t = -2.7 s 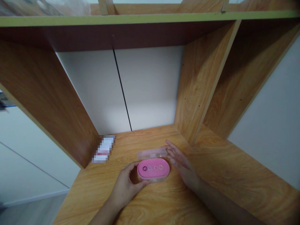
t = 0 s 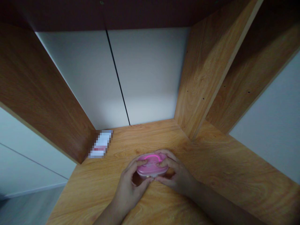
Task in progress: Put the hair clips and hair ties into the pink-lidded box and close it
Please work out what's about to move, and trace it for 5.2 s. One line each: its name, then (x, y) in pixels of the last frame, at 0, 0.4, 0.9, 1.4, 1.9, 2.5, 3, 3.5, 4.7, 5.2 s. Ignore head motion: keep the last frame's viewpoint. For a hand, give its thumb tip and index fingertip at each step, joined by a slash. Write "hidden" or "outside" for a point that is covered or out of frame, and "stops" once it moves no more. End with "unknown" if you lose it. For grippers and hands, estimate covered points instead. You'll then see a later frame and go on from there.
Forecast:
clear oval box with pink-handled lid: (152, 166) (153, 165) (152, 165) (152, 165) (152, 165) (152, 164) (152, 165) (152, 165) (116, 176) (94, 185)
pink oval insert tray: (152, 166) (153, 165) (152, 165) (152, 165) (152, 165) (152, 164) (152, 165) (152, 165) (116, 174) (93, 183)
left hand: (150, 177)/(147, 164) (150, 178)/(148, 163) (150, 175)/(147, 164) (150, 175)/(147, 165) (148, 172)/(149, 164) (146, 173)/(141, 152) (151, 175)/(144, 155) (150, 176)/(141, 153) (115, 186)/(111, 167) unknown
right hand: (157, 179)/(159, 169) (157, 179)/(159, 169) (156, 179)/(160, 168) (158, 178)/(157, 164) (156, 177)/(158, 165) (160, 175)/(153, 163) (155, 179)/(154, 165) (155, 178)/(153, 163) (160, 180)/(157, 148) (161, 179)/(157, 148)

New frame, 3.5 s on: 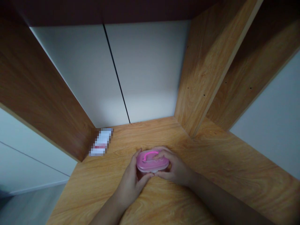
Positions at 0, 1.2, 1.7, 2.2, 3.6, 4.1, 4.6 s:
clear oval box with pink-handled lid: (153, 162) (117, 173) (95, 182) (62, 195) (62, 195) (89, 178) (108, 166)
pink oval insert tray: (153, 162) (116, 172) (94, 180) (62, 192) (62, 192) (88, 175) (107, 164)
left hand: (150, 173)/(142, 150) (116, 182)/(112, 164) unknown
right hand: (156, 175)/(154, 160) (161, 176)/(158, 145) (162, 176)/(157, 146) (164, 175)/(154, 157) (170, 178)/(162, 157) (170, 175)/(162, 157) (169, 172)/(162, 155)

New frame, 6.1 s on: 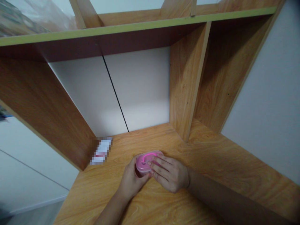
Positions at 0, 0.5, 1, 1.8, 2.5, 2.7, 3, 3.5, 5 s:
clear oval box with pink-handled lid: (148, 163) (146, 166) (147, 166) (153, 169) stops
pink oval insert tray: (147, 162) (145, 161) (146, 162) (153, 168) (151, 168) (151, 166) (152, 166) (152, 166) (152, 161)
bunch of small hair ties: hidden hidden hidden (154, 164) (146, 164) (145, 163) (152, 163) (152, 162) (150, 160)
left hand: (151, 172)/(146, 157) (151, 175)/(147, 158) (151, 175)/(148, 159) (153, 180)/(137, 148) (153, 179)/(146, 157) (153, 179)/(146, 157) (153, 180)/(146, 157) (153, 179)/(145, 156) (152, 177)/(141, 159)
right hand: (155, 175)/(153, 173) (158, 175)/(150, 168) (159, 172)/(152, 166) (162, 150)/(157, 142) (156, 172)/(149, 159) (156, 177)/(148, 164) (160, 154)/(157, 153) (160, 156)/(158, 156) (160, 150)/(159, 153)

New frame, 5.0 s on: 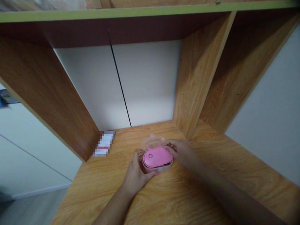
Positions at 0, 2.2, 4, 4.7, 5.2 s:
clear oval box with pink-handled lid: (157, 163) (153, 158) (150, 156) (150, 157) (156, 158)
pink oval insert tray: (157, 157) (192, 147) (171, 138) stops
bunch of small hair ties: (156, 155) hidden (210, 156) stops
bunch of metal hair clips: hidden (154, 160) (152, 157) (151, 158) (170, 155)
left hand: (156, 172)/(145, 154) (152, 168)/(142, 150) (151, 165)/(141, 150) (151, 166)/(140, 148) (156, 165)/(144, 150)
right hand: (164, 146)/(163, 149) (202, 143)/(198, 140) (157, 163)/(153, 151) (156, 167)/(153, 148) (163, 170)/(159, 146)

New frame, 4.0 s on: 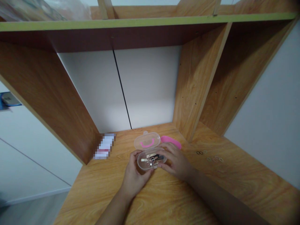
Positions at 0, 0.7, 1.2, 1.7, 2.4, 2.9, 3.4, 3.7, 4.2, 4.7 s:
clear oval box with pink-handled lid: (151, 159) (151, 160) (157, 160) (198, 151) (180, 157) (142, 162) (146, 164) stops
bunch of metal hair clips: (153, 159) (151, 161) (171, 158) (193, 156) (204, 156) stops
left hand: (153, 168)/(142, 153) (152, 169)/(142, 151) (158, 167)/(146, 152) (202, 163)/(191, 143) (181, 159)/(167, 141) (138, 171)/(134, 155) (141, 175)/(138, 159) stops
right hand: (158, 166)/(155, 154) (158, 169)/(154, 150) (165, 173)/(160, 148) (207, 152)/(193, 153) (218, 141)/(204, 142) (209, 136)/(199, 140) (198, 142)/(197, 138) (201, 145)/(202, 146) (201, 155)/(198, 155) (200, 142)/(200, 143)

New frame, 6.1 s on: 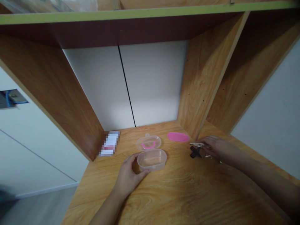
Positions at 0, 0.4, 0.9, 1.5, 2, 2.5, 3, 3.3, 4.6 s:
long gold hair clip: (197, 145) (184, 143) (148, 162) (147, 162) (148, 162) (148, 162) (148, 162) (148, 162) hidden
black snap hair clip: (195, 153) (195, 153) (195, 153) (195, 153) (195, 153) (195, 153) (195, 153) hidden (148, 165)
black hair clip: (197, 154) (197, 154) hidden hidden (193, 160) (202, 155) (188, 157) hidden (150, 165)
right hand: (201, 148)/(200, 146) (188, 145)/(185, 143) (153, 160)/(153, 163) (155, 156)/(152, 157) (200, 162)/(196, 158) (203, 156)/(201, 158) (187, 154)/(188, 158) unknown

